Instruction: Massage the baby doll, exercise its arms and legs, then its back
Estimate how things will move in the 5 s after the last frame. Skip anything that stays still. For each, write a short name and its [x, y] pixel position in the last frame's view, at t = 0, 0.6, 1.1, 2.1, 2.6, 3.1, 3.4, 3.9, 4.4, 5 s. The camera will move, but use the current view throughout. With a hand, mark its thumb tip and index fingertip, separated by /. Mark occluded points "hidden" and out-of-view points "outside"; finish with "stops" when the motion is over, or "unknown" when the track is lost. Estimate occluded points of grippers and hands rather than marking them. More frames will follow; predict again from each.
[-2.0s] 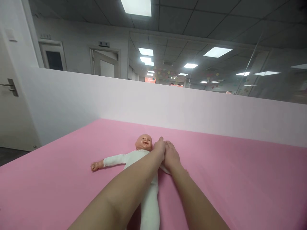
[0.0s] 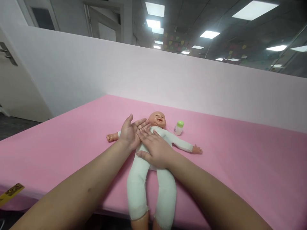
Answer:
left hand: [133, 114]/[146, 119] [139, 116]/[153, 120] [132, 112]/[145, 116] [128, 112]/[145, 116] [135, 114]/[154, 120] [129, 112]/[148, 116] [136, 114]/[155, 120] [130, 112]/[149, 117] [132, 111]/[151, 116] [150, 127]/[152, 128]
right hand: [136, 153]/[138, 132] [132, 157]/[137, 128] [134, 156]/[136, 132] [134, 159]/[135, 135] [134, 155]/[137, 131] [133, 162]/[132, 137] [133, 158]/[137, 131] [132, 165]/[133, 136] [137, 155]/[138, 132] [157, 167]/[147, 158]

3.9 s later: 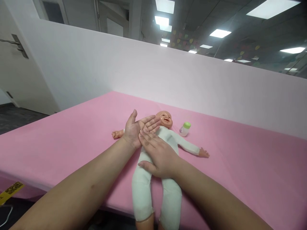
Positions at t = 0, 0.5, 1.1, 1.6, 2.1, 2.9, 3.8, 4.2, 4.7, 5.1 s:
left hand: [137, 110]/[155, 115] [139, 109]/[158, 115] [155, 126]/[157, 128] [154, 130]/[155, 127] [154, 130]/[155, 128] [165, 142]/[167, 133] [157, 131]/[158, 127] stops
right hand: [137, 164]/[139, 135] [143, 154]/[144, 130] [164, 169]/[153, 159] [161, 152]/[157, 138] [167, 138]/[166, 130] [168, 137]/[165, 130] [162, 183]/[148, 172] [162, 151]/[156, 139] [168, 139]/[166, 129] [168, 138]/[167, 129]

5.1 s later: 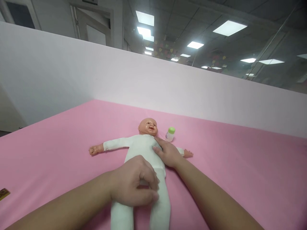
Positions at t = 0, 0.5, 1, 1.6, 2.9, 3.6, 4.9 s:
right hand: [154, 147]/[153, 137] [155, 146]/[152, 138] [156, 148]/[154, 139] [137, 208]/[129, 172] [157, 145]/[154, 139] [154, 153]/[151, 143] [156, 145]/[154, 137]

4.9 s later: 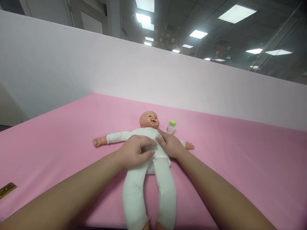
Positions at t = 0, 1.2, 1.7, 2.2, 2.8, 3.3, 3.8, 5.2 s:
left hand: [153, 151]/[158, 146] [146, 134]/[146, 129] [144, 134]/[146, 130] [127, 136]/[131, 129] [117, 130]/[111, 124] [114, 122]/[112, 120] [111, 124]/[110, 122] [110, 123]/[109, 123]
right hand: [157, 137]/[155, 130] [148, 177]/[138, 169] [152, 146]/[151, 133] [168, 142]/[168, 142] [181, 142]/[184, 137] [183, 133]/[183, 137] [187, 136]/[185, 135] [185, 136]/[183, 138]

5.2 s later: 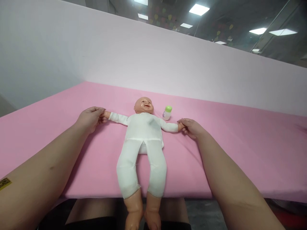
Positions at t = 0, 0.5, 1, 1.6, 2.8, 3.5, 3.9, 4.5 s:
right hand: [181, 121]/[179, 123] [182, 128]/[179, 122] [181, 122]/[179, 124] [181, 126]/[180, 125] [182, 122]/[179, 121] [181, 122]/[181, 124] [182, 125]/[180, 121] [181, 119]/[182, 123]

